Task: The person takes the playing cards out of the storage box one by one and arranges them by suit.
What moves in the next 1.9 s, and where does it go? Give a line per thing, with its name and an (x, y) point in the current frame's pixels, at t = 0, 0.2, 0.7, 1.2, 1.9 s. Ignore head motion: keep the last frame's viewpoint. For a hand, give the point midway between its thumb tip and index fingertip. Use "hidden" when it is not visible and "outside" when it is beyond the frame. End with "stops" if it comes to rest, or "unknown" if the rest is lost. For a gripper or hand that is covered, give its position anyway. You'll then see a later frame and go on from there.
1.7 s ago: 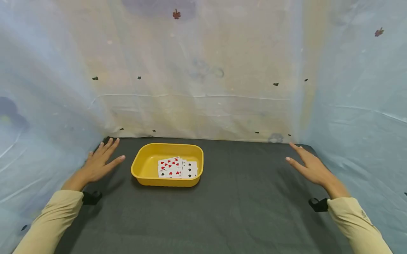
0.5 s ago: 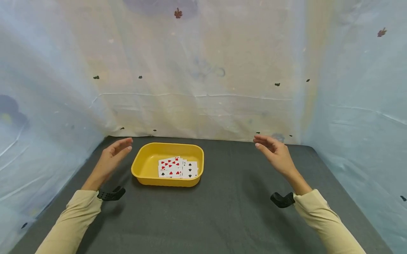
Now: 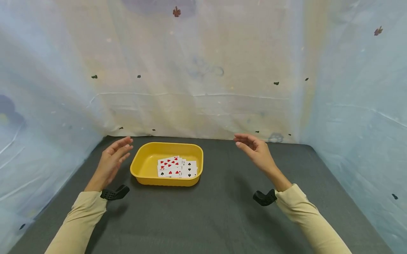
left hand: (127, 142) (127, 143) (130, 147) (132, 149) (134, 153)
right hand: (234, 141) (226, 140) (205, 143) (191, 144) (178, 149)

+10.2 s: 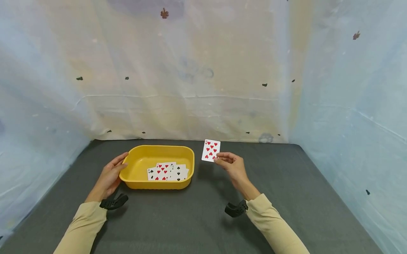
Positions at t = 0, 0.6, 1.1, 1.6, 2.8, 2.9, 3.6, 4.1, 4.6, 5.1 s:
eight of hearts playing card: (211, 151) (220, 162) (221, 170) stops
right hand: (213, 158) (222, 168) (223, 175) (224, 177) (226, 176) (226, 175) (221, 164) (212, 159) (198, 158) (183, 160)

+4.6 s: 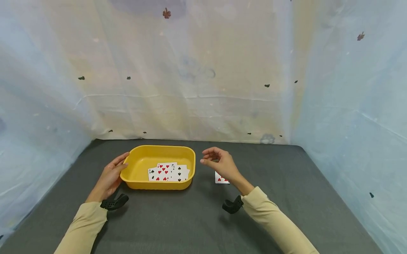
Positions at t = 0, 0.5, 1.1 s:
right hand: (199, 158) (184, 161) (176, 163)

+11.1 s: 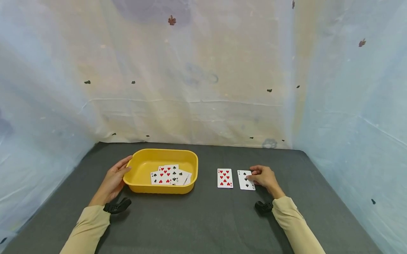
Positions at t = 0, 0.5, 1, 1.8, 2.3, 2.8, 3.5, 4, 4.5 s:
right hand: (247, 175) (248, 170) (250, 163) (237, 154) (222, 150) (204, 150) (181, 153) (173, 156) (167, 160)

